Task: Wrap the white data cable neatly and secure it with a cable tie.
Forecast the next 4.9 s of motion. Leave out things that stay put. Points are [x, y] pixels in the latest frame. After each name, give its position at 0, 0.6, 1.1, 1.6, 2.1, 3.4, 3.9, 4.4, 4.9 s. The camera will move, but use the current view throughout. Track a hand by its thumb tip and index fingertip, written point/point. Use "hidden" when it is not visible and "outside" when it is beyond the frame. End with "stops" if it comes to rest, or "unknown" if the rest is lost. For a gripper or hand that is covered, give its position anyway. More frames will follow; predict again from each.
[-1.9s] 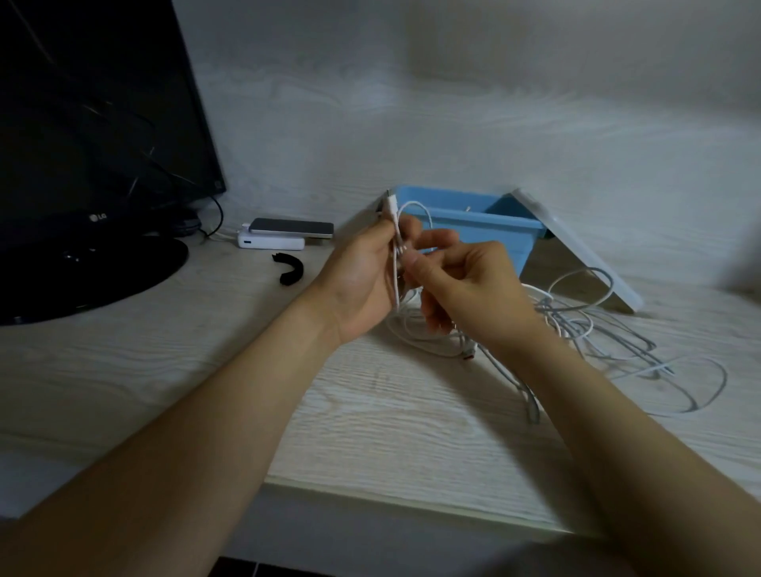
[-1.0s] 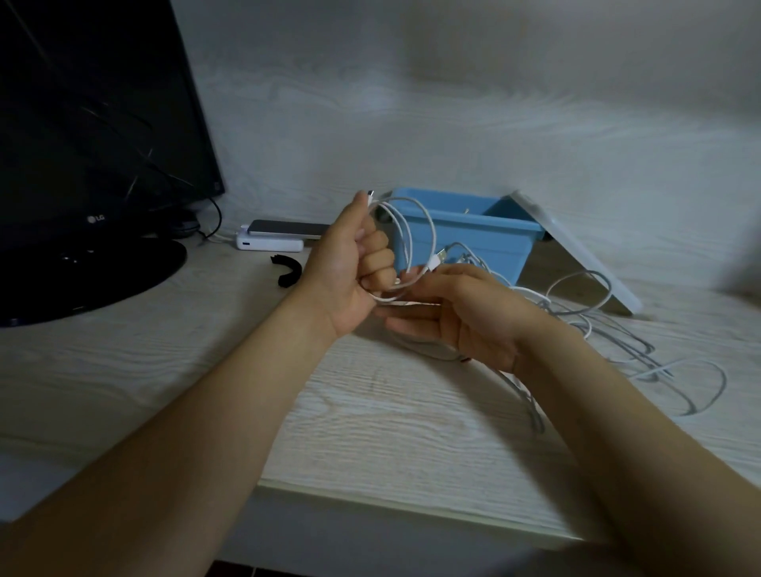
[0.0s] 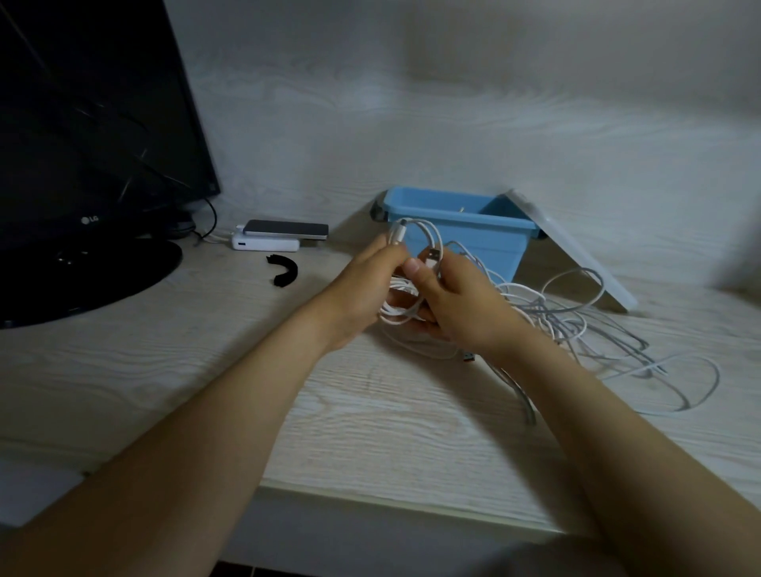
coiled white data cable: [411, 269] [411, 267] [420, 257] [395, 246] [350, 225] [314, 223] [320, 222] [309, 224] [302, 230]
curved stack of black cable ties: [289, 268] [289, 268] [289, 268] [289, 268] [289, 268] [368, 262] [369, 274] [368, 256] [338, 282]
single black cable tie: hidden hidden hidden hidden hidden hidden hidden [413, 225] [397, 213]
left hand: [410, 248]/[419, 262] [420, 319]/[440, 252] [404, 269]/[427, 266] [384, 276]/[391, 255] [341, 248]/[336, 245] [358, 239]/[341, 244] [363, 249]/[334, 248] [346, 254]/[332, 253] [303, 252]/[297, 255]
right hand: [406, 260]/[408, 284] [407, 260]/[402, 289] [413, 249]/[427, 247] [378, 233]/[392, 257] [358, 208]/[359, 226] [368, 241]/[369, 243] [377, 256]/[369, 257] [420, 223]/[408, 233] [405, 218]/[396, 231]

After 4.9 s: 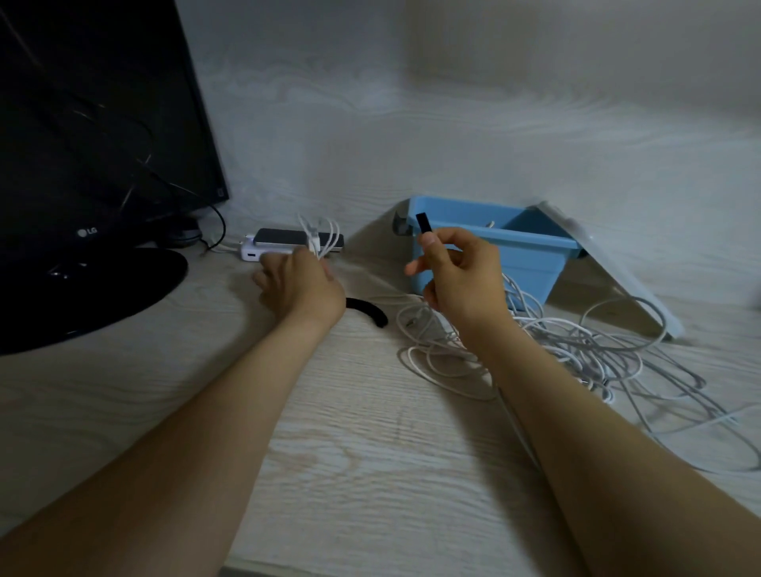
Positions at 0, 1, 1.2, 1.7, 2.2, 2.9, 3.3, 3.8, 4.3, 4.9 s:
coiled white data cable: [319, 244] [423, 303] [426, 295] [440, 293] [433, 291] [413, 254] [420, 254] [428, 253] [422, 248] [420, 252]
curved stack of black cable ties: [360, 306] [350, 321] stops
single black cable tie: [426, 230] [434, 247] [446, 243] [463, 241] [457, 238] [447, 218] [395, 260] [396, 254] [400, 260] [402, 264]
left hand: [320, 268]/[313, 271] [418, 308]/[443, 278] [441, 304]/[430, 295] [437, 293]/[448, 316] [442, 282]/[455, 309] [403, 273]/[427, 268] [405, 274]/[438, 272] [404, 259]/[439, 278] [395, 251]/[420, 268] [391, 252]/[418, 264]
right hand: [435, 236]/[424, 249] [437, 248]/[439, 275] [447, 242]/[449, 271] [465, 238]/[458, 266] [468, 240]/[455, 257] [452, 236]/[447, 236] [406, 264]/[409, 281] [409, 264]/[419, 317] [422, 278]/[420, 288] [428, 279]/[428, 278]

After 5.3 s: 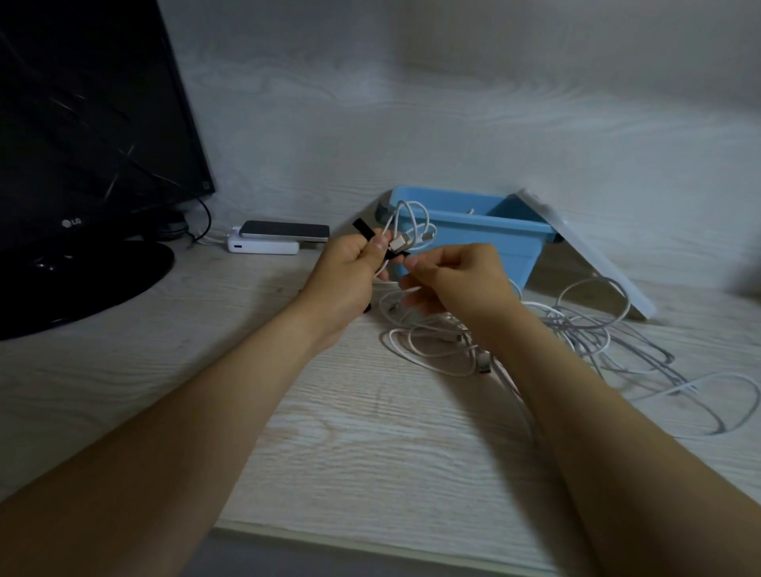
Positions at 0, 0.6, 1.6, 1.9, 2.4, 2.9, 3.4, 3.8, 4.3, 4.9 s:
coiled white data cable: [402, 238] [409, 241] [396, 277] [396, 277] [390, 272] [397, 279] [401, 284] [406, 288] [404, 287] [377, 277]
single black cable tie: [385, 249] [390, 249] [402, 255] [413, 263] [407, 257] [413, 269] [417, 276] [429, 272] [422, 270] hidden
left hand: [379, 234]/[401, 255] [386, 240]/[406, 259] [412, 269]/[411, 283] [413, 289]/[396, 274] [412, 271]/[400, 272] [414, 268]/[410, 286] [418, 284]/[412, 273] [420, 301]/[423, 279] [415, 295]/[420, 285] [380, 267]/[376, 294]
right hand: [409, 261]/[409, 273] [437, 248]/[415, 243] [415, 253]/[414, 230] [431, 246]/[424, 248] [427, 261]/[413, 243] [421, 251]/[419, 255] [423, 248]/[419, 252] [443, 241]/[441, 248] [428, 236]/[428, 244] [394, 264]/[387, 262]

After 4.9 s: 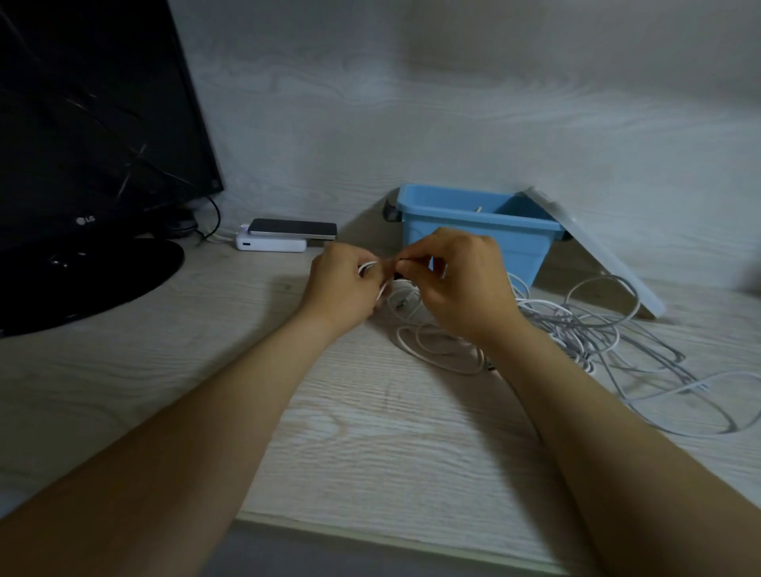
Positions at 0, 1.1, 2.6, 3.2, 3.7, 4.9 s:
coiled white data cable: [385, 275] [397, 251] [462, 199] [501, 204] stops
tangled bunch of white cables: [559, 333] [559, 333] [559, 333] [544, 336] [559, 341] [535, 337]
left hand: [388, 264]/[384, 291] [392, 257]/[400, 267] [373, 279]/[366, 287] [415, 278]/[422, 284] [508, 334]/[503, 340] [375, 247]/[408, 259]
right hand: [402, 262]/[396, 260] [411, 253]/[399, 227] [459, 203]/[450, 190] [489, 241]/[487, 257] [515, 251]/[494, 269] [569, 222]/[563, 232]

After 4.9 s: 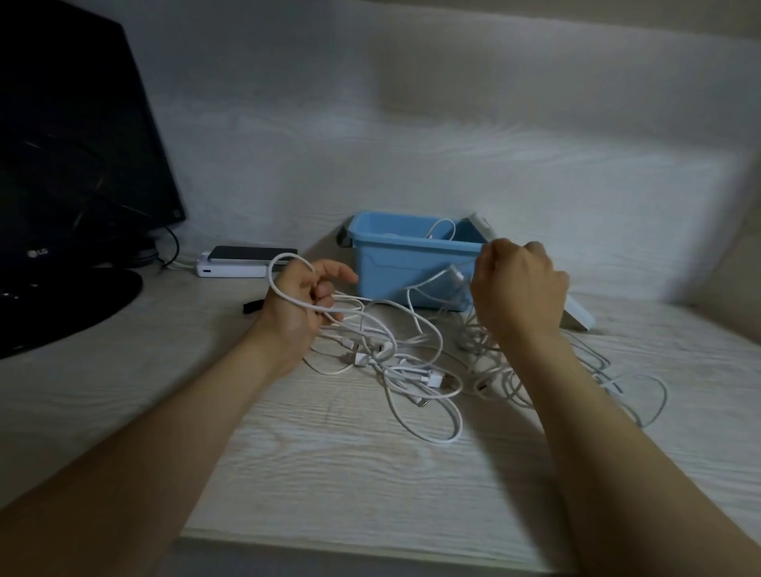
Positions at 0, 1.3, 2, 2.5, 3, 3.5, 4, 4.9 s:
tangled bunch of white cables: [464, 351] [450, 355] [441, 348] [442, 350] [442, 336] [456, 345] [454, 352] [426, 358]
left hand: [320, 273]/[352, 282] [343, 279]/[349, 291] [375, 296]/[350, 298] [348, 274]/[333, 286] [324, 276]/[302, 285] [350, 274]/[360, 309] [368, 325]/[393, 296] [323, 236]/[341, 250]
right hand: [495, 246]/[494, 255] [403, 306]/[397, 319] [433, 243]/[435, 284] [419, 278]/[423, 288] [504, 255]/[487, 229] [509, 248]/[501, 245] [486, 292]/[459, 264] [375, 308]/[403, 317]

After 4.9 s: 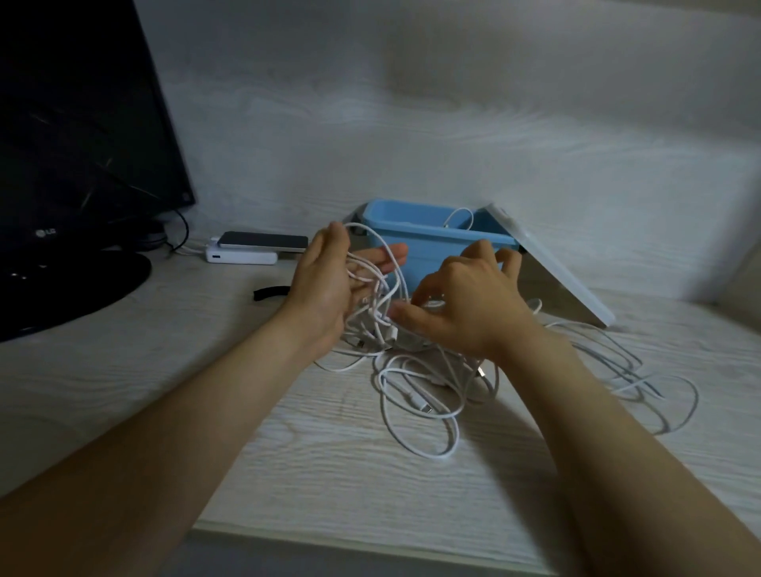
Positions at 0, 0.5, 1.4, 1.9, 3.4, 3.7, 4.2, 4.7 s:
tangled bunch of white cables: [452, 351] [455, 347] [468, 343] [471, 342] [470, 346] [468, 344] [466, 335] [471, 329]
left hand: [339, 221]/[357, 236] [360, 237]/[348, 236] [390, 272]/[358, 224] [388, 354]/[405, 301] [389, 234]/[410, 196] [424, 303]/[419, 281] [390, 242]/[398, 248] [407, 233]/[396, 262]
right hand: [393, 298]/[419, 308] [429, 301]/[429, 258] [480, 254]/[488, 294] [496, 278]/[486, 273] [446, 301]/[457, 270] [433, 286]/[466, 254] [464, 248]/[464, 269] [535, 262]/[510, 201]

